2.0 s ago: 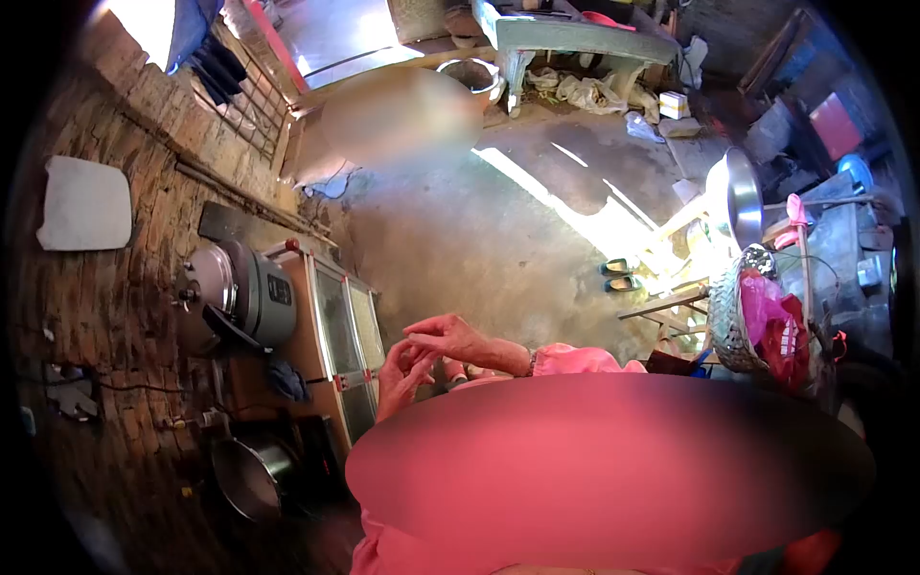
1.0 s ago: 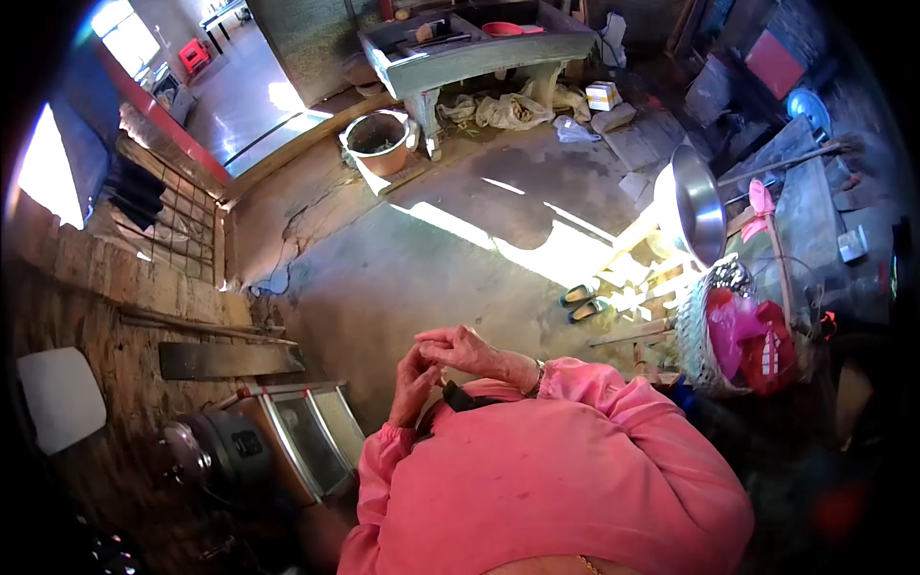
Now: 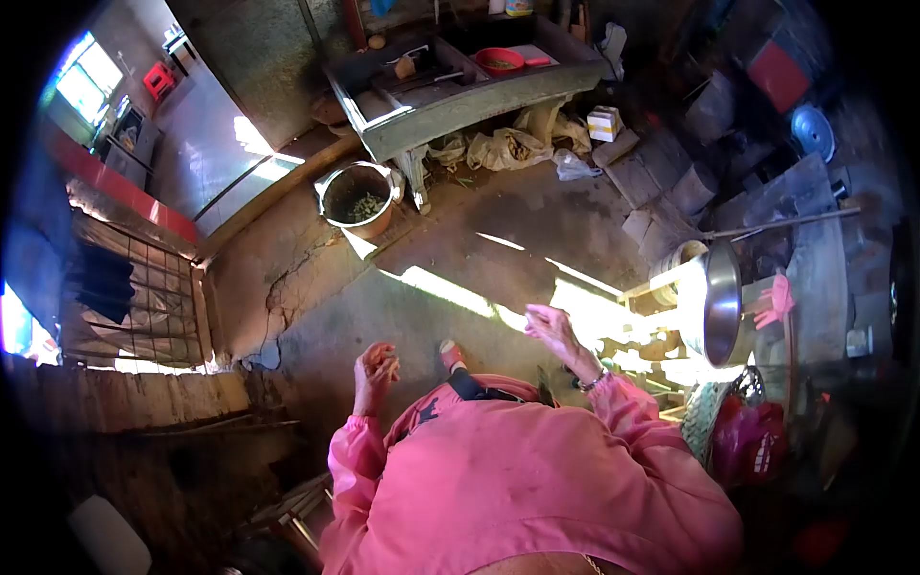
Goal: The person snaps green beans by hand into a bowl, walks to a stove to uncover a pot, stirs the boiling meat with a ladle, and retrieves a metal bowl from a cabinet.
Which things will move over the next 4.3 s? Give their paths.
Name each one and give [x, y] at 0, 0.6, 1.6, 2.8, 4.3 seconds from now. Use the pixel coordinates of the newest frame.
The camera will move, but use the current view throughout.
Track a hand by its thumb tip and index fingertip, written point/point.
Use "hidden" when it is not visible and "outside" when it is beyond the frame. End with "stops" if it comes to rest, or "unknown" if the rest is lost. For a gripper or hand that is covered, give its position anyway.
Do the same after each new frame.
left hand: [394, 358]/[394, 350] [325, 280]/[329, 281] [197, 247]/[201, 250] [133, 187]/[133, 190] [103, 216]/[106, 220]
right hand: [525, 318]/[526, 309] [479, 279]/[482, 276] [242, 184]/[246, 183] [170, 143]/[173, 144] [116, 133]/[118, 135]

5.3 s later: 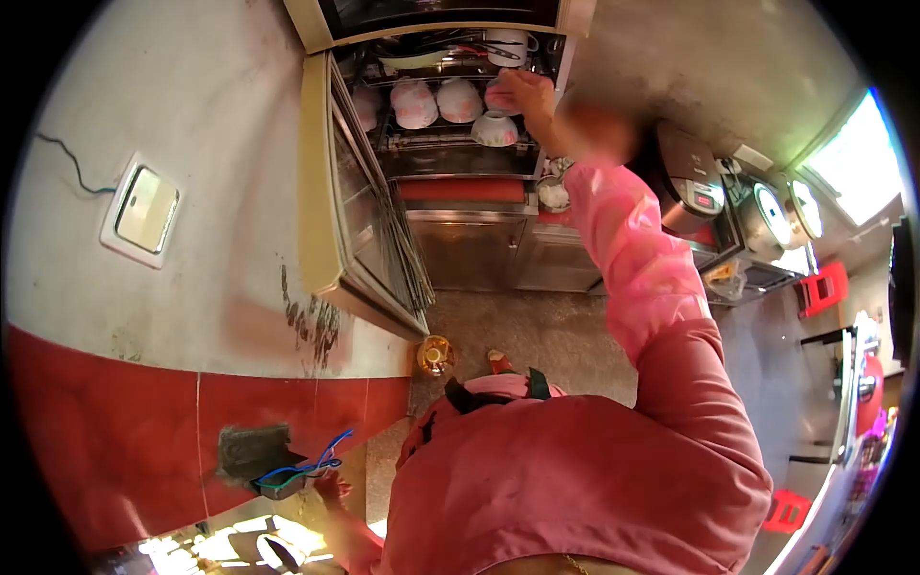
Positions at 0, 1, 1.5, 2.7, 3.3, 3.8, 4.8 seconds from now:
metal ladle: [482, 47] [462, 44] [477, 47] [437, 413] [369, 527] [280, 545] [191, 536]
left hand: [334, 469]/[333, 470] [409, 460]/[407, 460] [414, 454]/[413, 453] [465, 493]/[459, 499] [435, 548]/[431, 548] [349, 562]/[352, 561] [205, 524]/[205, 523]
right hand: [503, 71]/[497, 78] [486, 48]/[482, 39] [498, 50]/[485, 52] [460, 398]/[459, 393] [389, 511]/[384, 505] [291, 533]/[288, 528] [197, 539]/[191, 531]

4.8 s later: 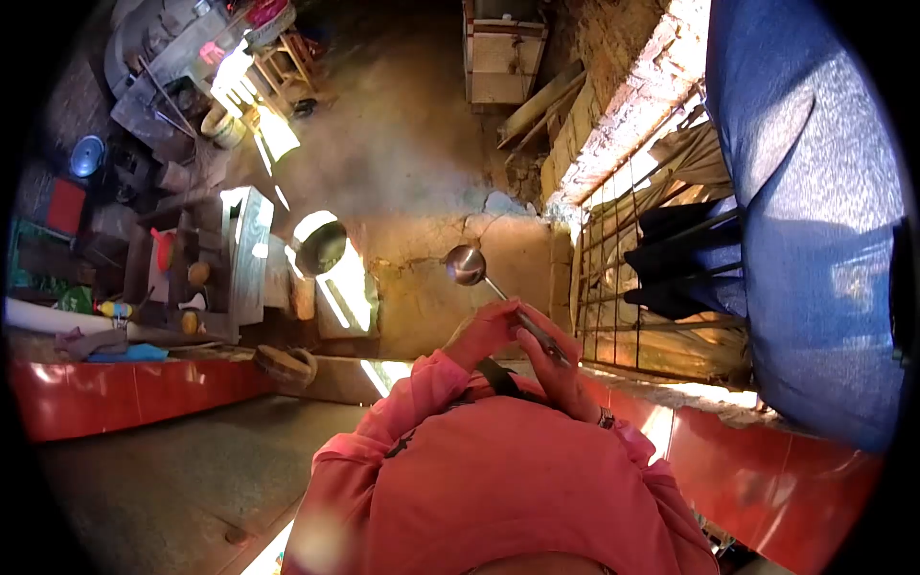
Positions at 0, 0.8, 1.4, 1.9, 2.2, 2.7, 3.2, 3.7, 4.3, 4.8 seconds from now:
metal ladle: [497, 292] [441, 80] [408, 4] outside outside outside outside outside outside outside
left hand: [508, 299]/[519, 307] [363, 111]/[368, 115] [360, 35]/[362, 39] [349, 6]/[350, 9] outside outside outside outside stops
right hand: [523, 337]/[528, 309] [456, 82]/[454, 85] [415, 3]/[414, 6] outside outside outside outside outside outside outside

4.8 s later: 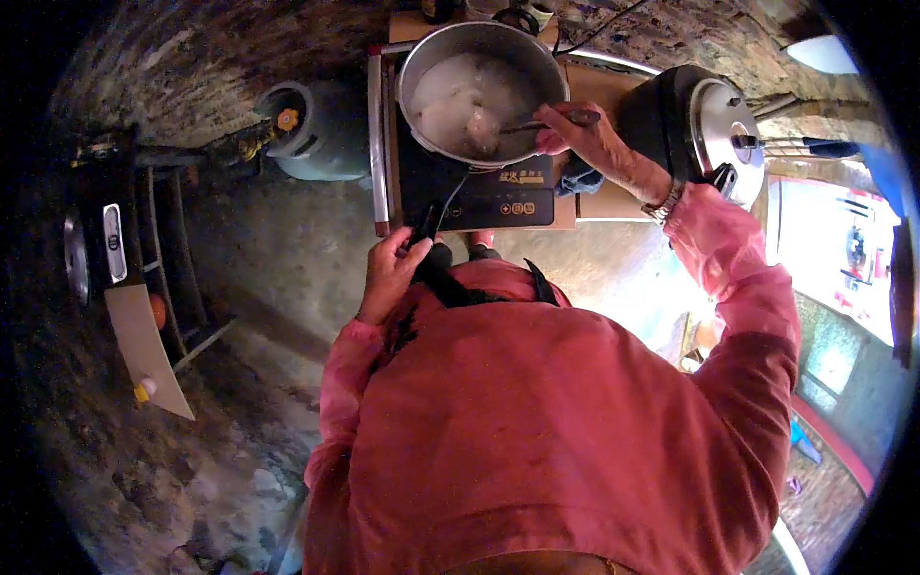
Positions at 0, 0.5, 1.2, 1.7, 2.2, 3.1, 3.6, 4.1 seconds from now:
metal ladle: [523, 126] [544, 144] [551, 154] [551, 150] [535, 155] [559, 154] [561, 154] [549, 103]
pale chunk of meat with bone: [482, 129] hidden hidden [499, 107] [498, 125] [480, 121] [480, 120] hidden
left hand: [430, 240]/[424, 239] [428, 242]/[423, 243] [424, 182]/[418, 169] [489, 133]/[491, 111] [465, 131]/[463, 127] [442, 113]/[436, 113] [439, 111]/[430, 114] [425, 125]/[423, 116]
right hand: [545, 119]/[534, 120] [571, 134]/[546, 136] [593, 157]/[562, 153] [597, 166]/[566, 157] [557, 170]/[545, 161] [606, 163]/[580, 159] [590, 169]/[573, 159] [550, 130]/[547, 102]

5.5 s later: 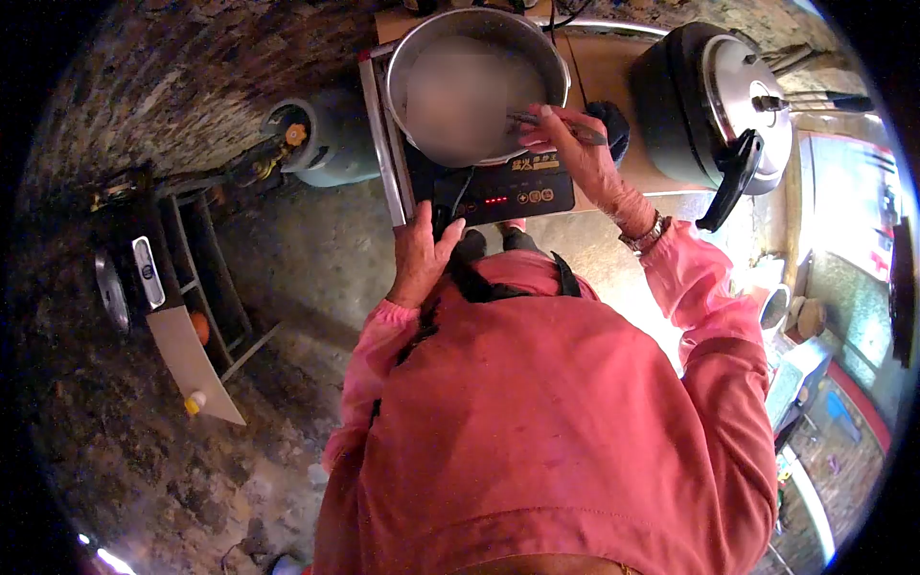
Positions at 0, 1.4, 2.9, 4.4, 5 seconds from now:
metal ladle: [523, 118] [511, 151] [544, 155] [561, 170] [560, 169]
left hand: [461, 222]/[434, 205] [436, 116]/[434, 108] [446, 122]/[451, 107] stops
right hand: [543, 113]/[528, 113] [532, 177]/[525, 157] [579, 174]/[560, 160] [583, 207]/[577, 183] [578, 216]/[576, 188]

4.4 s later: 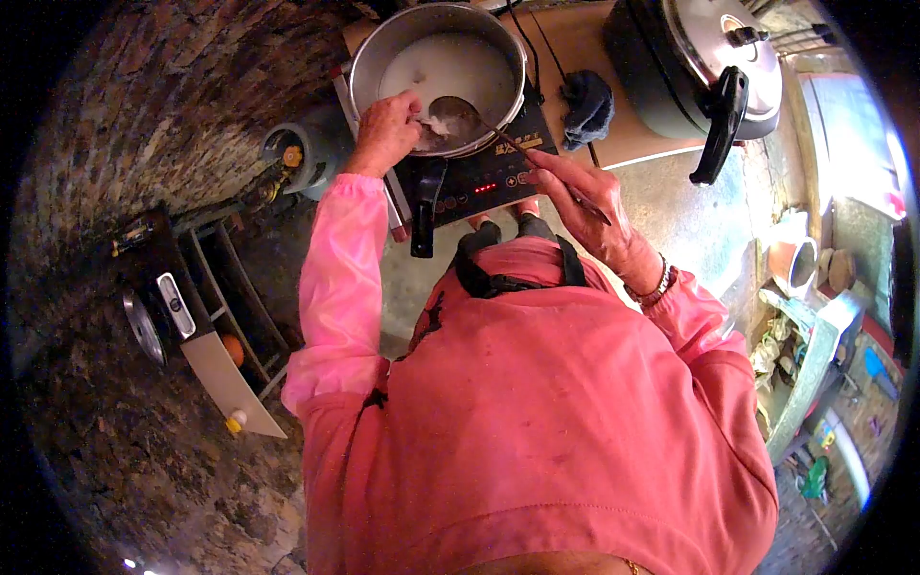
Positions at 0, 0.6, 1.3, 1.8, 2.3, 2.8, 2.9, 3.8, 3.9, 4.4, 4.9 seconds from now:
metal ladle: [515, 145] [514, 144] [540, 124] [510, 135] [548, 120] [500, 131] [500, 130] [523, 114] [525, 112] [522, 121] [515, 118]
small pinkish piece of meat: [430, 131] [427, 132] [426, 126] [425, 122] [416, 108] [435, 129] [432, 128] [431, 116] [430, 117] [457, 116] hidden
left hand: [410, 122]/[413, 109] [410, 116]/[416, 107] [407, 105]/[408, 94] [408, 107]/[415, 99] [409, 105]/[406, 100] [421, 123]/[422, 113] [419, 125]/[422, 113] [416, 115]/[414, 111] [416, 117]/[414, 112] [424, 118]/[429, 109] [369, 126]/[370, 116]
right hand: [544, 178]/[535, 155] [542, 188]/[535, 161] [557, 166]/[552, 135] [534, 188]/[526, 153] [572, 156]/[565, 129] [518, 154]/[512, 139] [518, 153]/[512, 139] [545, 124]/[534, 115] [547, 124]/[536, 114] [546, 139]/[536, 127] [535, 149]/[529, 124]

